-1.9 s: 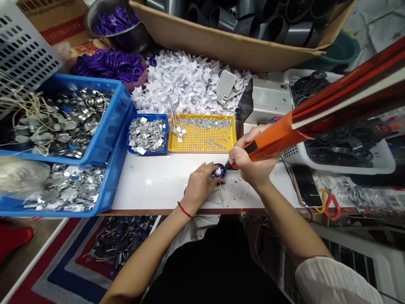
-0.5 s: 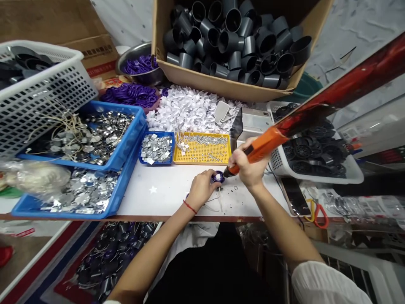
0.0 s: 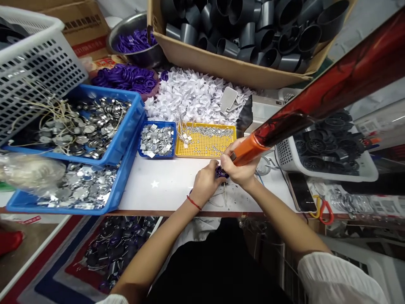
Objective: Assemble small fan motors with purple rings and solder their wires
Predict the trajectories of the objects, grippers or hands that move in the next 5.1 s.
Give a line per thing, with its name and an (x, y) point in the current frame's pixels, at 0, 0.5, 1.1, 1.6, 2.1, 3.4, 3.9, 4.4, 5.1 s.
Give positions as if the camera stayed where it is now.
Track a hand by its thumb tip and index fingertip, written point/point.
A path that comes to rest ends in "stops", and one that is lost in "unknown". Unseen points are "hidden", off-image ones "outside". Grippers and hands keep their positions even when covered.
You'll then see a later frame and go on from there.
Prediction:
orange electric screwdriver: (247, 150) (328, 108) (252, 144) (224, 166) (312, 113) (323, 126) hidden hidden (375, 166)
small motor with purple ring: hidden hidden (207, 180) (204, 183) (207, 177) (200, 184) (198, 187) (194, 182) (197, 180)
thin blue brush: (261, 182) (261, 182) (261, 182) (261, 182) (261, 182) (261, 182) (261, 182) (261, 182) (275, 172)
left hand: (222, 176)/(219, 168) (223, 185)/(211, 163) (213, 186)/(207, 176) (210, 185)/(205, 175) (213, 184)/(207, 172) (208, 187)/(201, 178) (203, 191)/(197, 182) (201, 186)/(197, 183) (202, 186)/(200, 184)
right hand: (221, 155)/(232, 153) (289, 109)/(295, 114) (217, 152)/(227, 156) (200, 171)/(210, 169) (290, 104)/(298, 115) (274, 126)/(283, 129) (209, 200)/(208, 196) (251, 194)/(262, 184) (273, 169)/(265, 173)

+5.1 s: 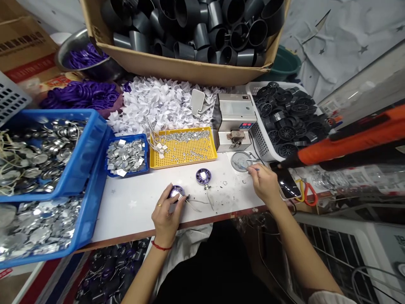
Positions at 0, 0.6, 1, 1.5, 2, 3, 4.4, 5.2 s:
small motor with purple ring: (177, 193) (177, 195) (180, 198) (179, 200) (178, 201) (177, 202) (177, 200) (146, 204)
thin blue brush: (254, 169) (259, 166) (255, 185) (200, 205) (185, 201) (168, 200) (169, 184) (249, 154)
left hand: (184, 199)/(180, 198) (184, 201)/(180, 197) (185, 204)/(176, 198) (187, 207)/(165, 194) (188, 208)/(166, 194) (186, 208)/(166, 194) (174, 198)/(165, 188) (209, 181)/(203, 163)
right hand: (250, 167)/(245, 171) (263, 163)/(257, 162) (272, 186)/(261, 186) (210, 205)/(202, 207) (189, 202)/(183, 208) (159, 204)/(165, 210) (186, 187)/(178, 186) (250, 155)/(245, 159)

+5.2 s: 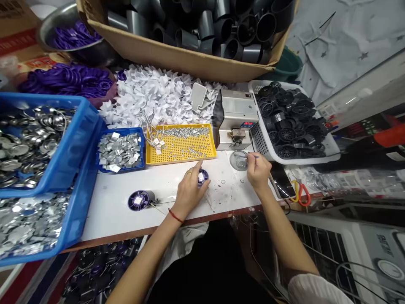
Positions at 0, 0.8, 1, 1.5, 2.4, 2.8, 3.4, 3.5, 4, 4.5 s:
small motor with purple ring: (202, 177) (193, 192) (194, 191) (195, 192) stops
thin blue brush: (250, 154) (261, 162) (258, 162) (244, 190) (203, 193) (188, 180) (217, 203) (222, 202) (197, 174) (193, 172)
left hand: (208, 179)/(202, 161) (194, 203)/(198, 196) (195, 202)/(198, 197) (200, 199)/(188, 185) (202, 202)/(187, 187) (202, 202)/(186, 187) (201, 203)/(186, 188) (202, 203)/(186, 189) (190, 195)/(180, 181) (191, 192)/(185, 179)
right hand: (251, 155)/(245, 158) (273, 157)/(263, 161) (268, 160)/(259, 163) (261, 189)/(251, 189) (200, 193)/(203, 200) (181, 180)/(193, 188) (220, 202)/(213, 208) (231, 201)/(223, 206) (215, 177)/(207, 176) (210, 176)/(201, 176)

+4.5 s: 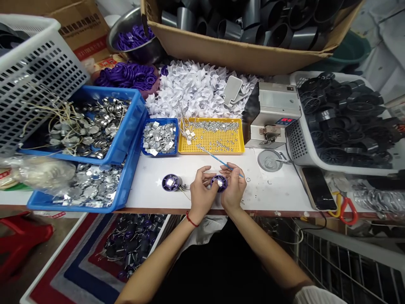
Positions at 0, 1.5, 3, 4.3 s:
small motor with purple ring: (219, 183) (219, 175) (218, 178) (220, 179)
thin blue brush: (220, 161) (290, 156) (248, 181) (261, 180)
left hand: (216, 180)/(211, 167) (221, 182)/(215, 166) (224, 185)/(215, 169) (206, 190)/(193, 167)
right hand: (237, 167)/(228, 166) (305, 154)/(293, 157) (254, 181)/(247, 185) (285, 183)/(274, 185)

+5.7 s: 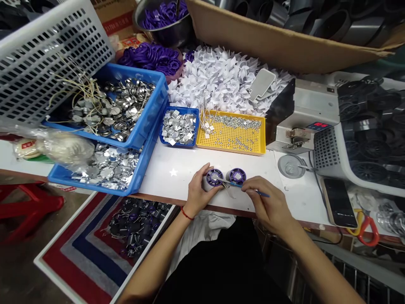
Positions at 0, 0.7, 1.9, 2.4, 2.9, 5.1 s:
thin blue brush: (246, 188) (248, 191) (271, 198) (271, 199) (309, 174) (294, 191)
left hand: (222, 186)/(209, 163) (222, 186)/(209, 163) (243, 183)/(237, 155) (240, 179)/(237, 155) (243, 176)/(233, 154) (125, 136)/(131, 133)
right hand: (249, 188)/(241, 191) (257, 194)/(249, 196) (290, 209)/(280, 205) (287, 209)/(277, 204) (317, 173)/(307, 172) unknown

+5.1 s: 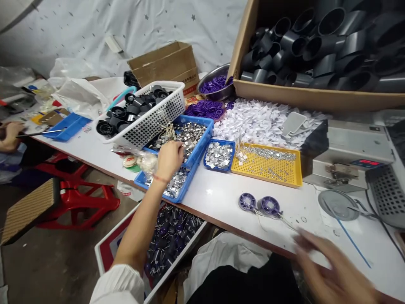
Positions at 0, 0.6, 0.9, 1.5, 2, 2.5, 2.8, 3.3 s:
small motor with purple ring: (269, 206) (269, 206) (269, 206) (269, 206) (269, 206) (269, 206) (269, 206) (276, 198)
small round metal cap: hidden (256, 197) (248, 196) (248, 194) hidden hidden hidden hidden
small round metal cap: hidden hidden hidden hidden hidden (208, 146) (269, 184) (271, 196)
left hand: (189, 155)/(191, 153) (246, 211)/(238, 183) (249, 205)/(241, 185) (250, 203)/(247, 192) (200, 161)/(200, 160) (207, 149)/(206, 146) (272, 183)/(266, 168) (269, 202)/(271, 189)

